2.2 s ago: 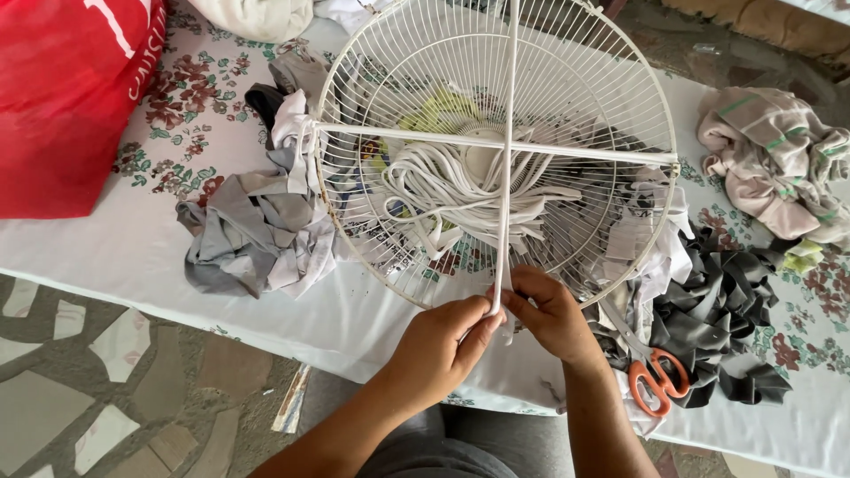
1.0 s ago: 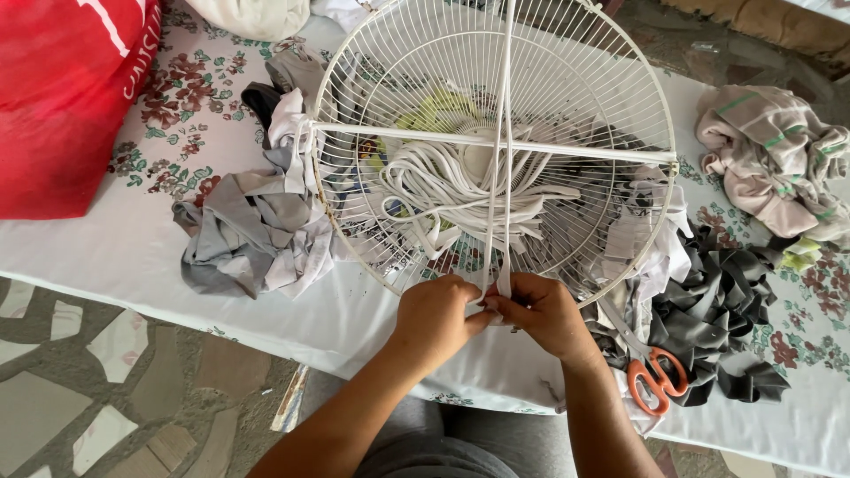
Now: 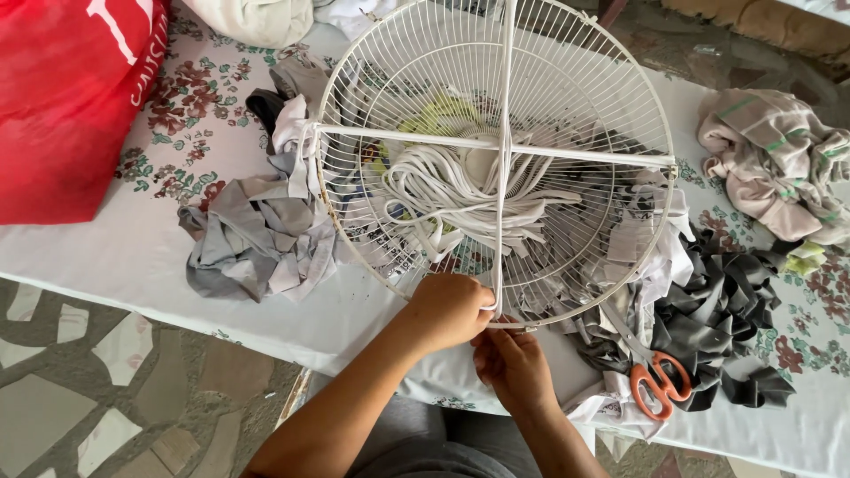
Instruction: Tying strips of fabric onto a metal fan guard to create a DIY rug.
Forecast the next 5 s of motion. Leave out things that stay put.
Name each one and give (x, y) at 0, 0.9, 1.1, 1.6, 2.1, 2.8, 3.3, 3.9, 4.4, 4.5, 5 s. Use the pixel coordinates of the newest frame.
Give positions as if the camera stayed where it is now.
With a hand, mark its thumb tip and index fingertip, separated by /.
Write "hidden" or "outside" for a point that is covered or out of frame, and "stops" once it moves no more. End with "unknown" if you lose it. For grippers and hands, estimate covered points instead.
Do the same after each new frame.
long white fabric strip: (503, 179) (497, 181) (496, 180) (496, 179) (497, 178) (494, 178) (495, 189) (501, 170) (509, 154) (510, 148) (517, 155)
left hand: (488, 313)/(476, 317) (483, 336)/(486, 356) (489, 351)/(485, 356) (497, 384)/(489, 377) (500, 388)/(493, 383) (487, 335)/(478, 323) (505, 182)/(508, 198) (503, 149)/(495, 150) (492, 164)/(486, 164) (491, 180)/(502, 157) (496, 388)/(512, 379)
right hand: (498, 326)/(484, 332) (474, 404)/(474, 399) (497, 371)/(503, 370) (483, 304)/(492, 304) (483, 309)/(492, 304) (486, 305)/(493, 304) (484, 305)/(486, 300) (522, 156)/(523, 144) (511, 159)/(498, 161) (505, 165)/(499, 165) (533, 205)/(530, 208)

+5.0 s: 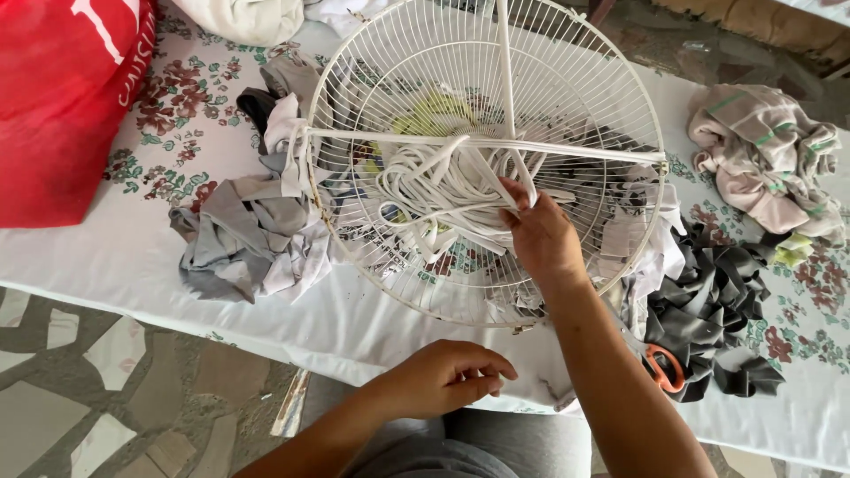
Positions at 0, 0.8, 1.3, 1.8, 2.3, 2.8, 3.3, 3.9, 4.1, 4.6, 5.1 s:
long white fabric strip: (515, 157) (486, 169) (489, 171) (489, 171) (492, 171) (484, 174) stops
left hand: (496, 389)/(511, 379) (469, 312)/(472, 304) (468, 320)/(481, 311) (470, 321)/(483, 317) (470, 319)/(484, 311) (471, 320)/(483, 316) (469, 322)/(477, 316) (476, 321)/(479, 327) (482, 341)/(484, 346) (494, 374)/(496, 373) (494, 382)/(489, 375)
right hand: (531, 206)/(528, 209) (480, 300)/(472, 293) (494, 303)/(478, 296) (496, 306)/(477, 295) (511, 288)/(491, 275) (485, 301)/(499, 301) (477, 304)/(493, 299) (479, 313)/(510, 313) (482, 310)/(512, 308) (502, 285)/(499, 293) (470, 277)/(491, 284)

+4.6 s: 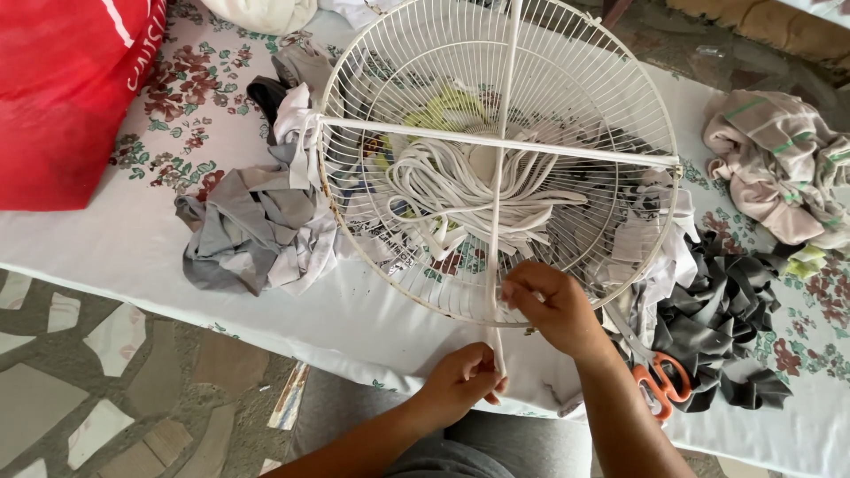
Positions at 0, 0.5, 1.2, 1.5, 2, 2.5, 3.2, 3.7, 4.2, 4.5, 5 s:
left hand: (497, 376)/(499, 375) (498, 385)/(493, 377) (482, 327)/(492, 340) (471, 322)/(488, 330) (476, 345)/(492, 341) (483, 357)/(484, 364) (477, 335)/(492, 340) (481, 333)/(489, 341) (482, 356)/(482, 366) (483, 353)/(480, 361) (477, 350)/(475, 366)
right hand: (510, 288)/(506, 295) (477, 278)/(498, 285) (485, 281)/(508, 295) (507, 290)/(501, 301) (500, 365)/(506, 361) (496, 349)/(502, 354) (494, 343)/(497, 344) (507, 348)/(508, 352) (498, 348)/(502, 344) (491, 348)/(495, 340) (495, 355)/(499, 352)

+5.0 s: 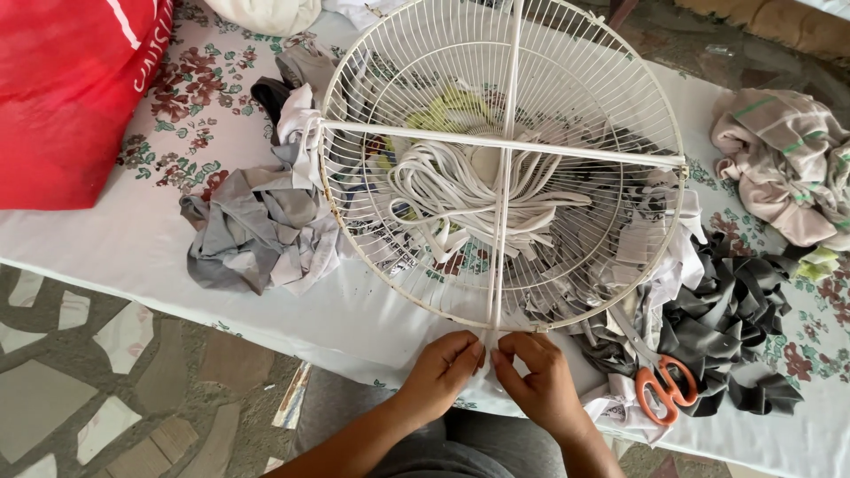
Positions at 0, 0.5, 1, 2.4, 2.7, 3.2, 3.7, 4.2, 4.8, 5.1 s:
left hand: (479, 351)/(477, 366) (481, 345)/(480, 358) (475, 339)/(482, 343) (483, 332)/(483, 323) (484, 332)/(486, 328) (482, 363)/(475, 364) (482, 363)/(478, 358) (474, 367)/(471, 361) (488, 343)/(496, 355) (485, 352)/(490, 361)
right hand: (497, 356)/(501, 353) (519, 317)/(519, 302) (516, 294)/(509, 283) (497, 309)/(490, 283) (495, 306)/(490, 284) (501, 336)/(483, 328) (490, 316)/(482, 309) (500, 356)/(501, 346) (465, 417)/(475, 408) (489, 408)/(483, 406)

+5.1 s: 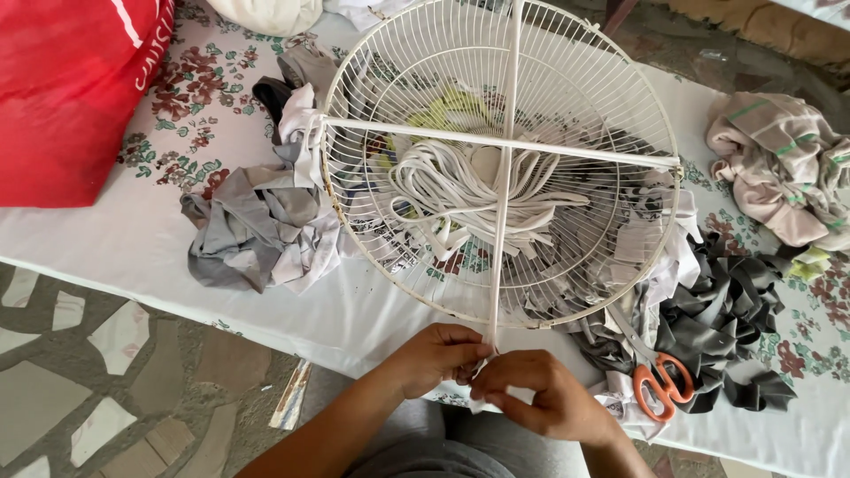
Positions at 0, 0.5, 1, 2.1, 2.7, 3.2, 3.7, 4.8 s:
round white wire fan guard: (499, 150) (503, 149) (499, 146) (503, 135) stops
left hand: (485, 346)/(490, 356) (484, 351)/(487, 353) (493, 348)/(492, 342) (483, 334)/(495, 348) (482, 349)/(475, 342) (497, 350)/(485, 344) (485, 316)/(491, 316) (496, 332)/(505, 327)
right hand: (489, 400)/(483, 399) (501, 355)/(501, 346) (521, 333)/(520, 322) (518, 312)/(514, 310) (496, 325)/(485, 314) (477, 341)/(485, 315) (498, 339)/(485, 341) (494, 342)/(491, 359)

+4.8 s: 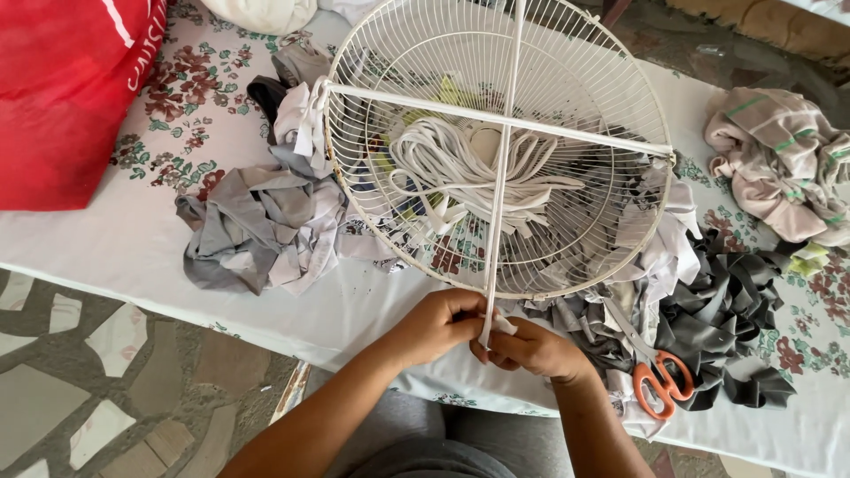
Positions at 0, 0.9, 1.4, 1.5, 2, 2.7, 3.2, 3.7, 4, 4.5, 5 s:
left hand: (490, 330)/(500, 325) (430, 234)/(439, 225) (439, 299)/(455, 302) (444, 294)/(465, 292) (489, 308)/(483, 300) (472, 299)/(467, 302) (466, 274)/(467, 290) (479, 370)/(476, 377) (477, 362)/(491, 386) (479, 373)/(481, 361) (449, 339)/(457, 313)
right hand: (489, 341)/(487, 358) (494, 323)/(497, 318) (496, 299)/(475, 291) (501, 302)/(483, 303) (516, 290)/(488, 284) (503, 300)/(487, 315) (478, 304)/(482, 304) (487, 346)/(473, 351) (487, 360)/(471, 357) (478, 320)/(488, 310) (491, 311)/(472, 301)

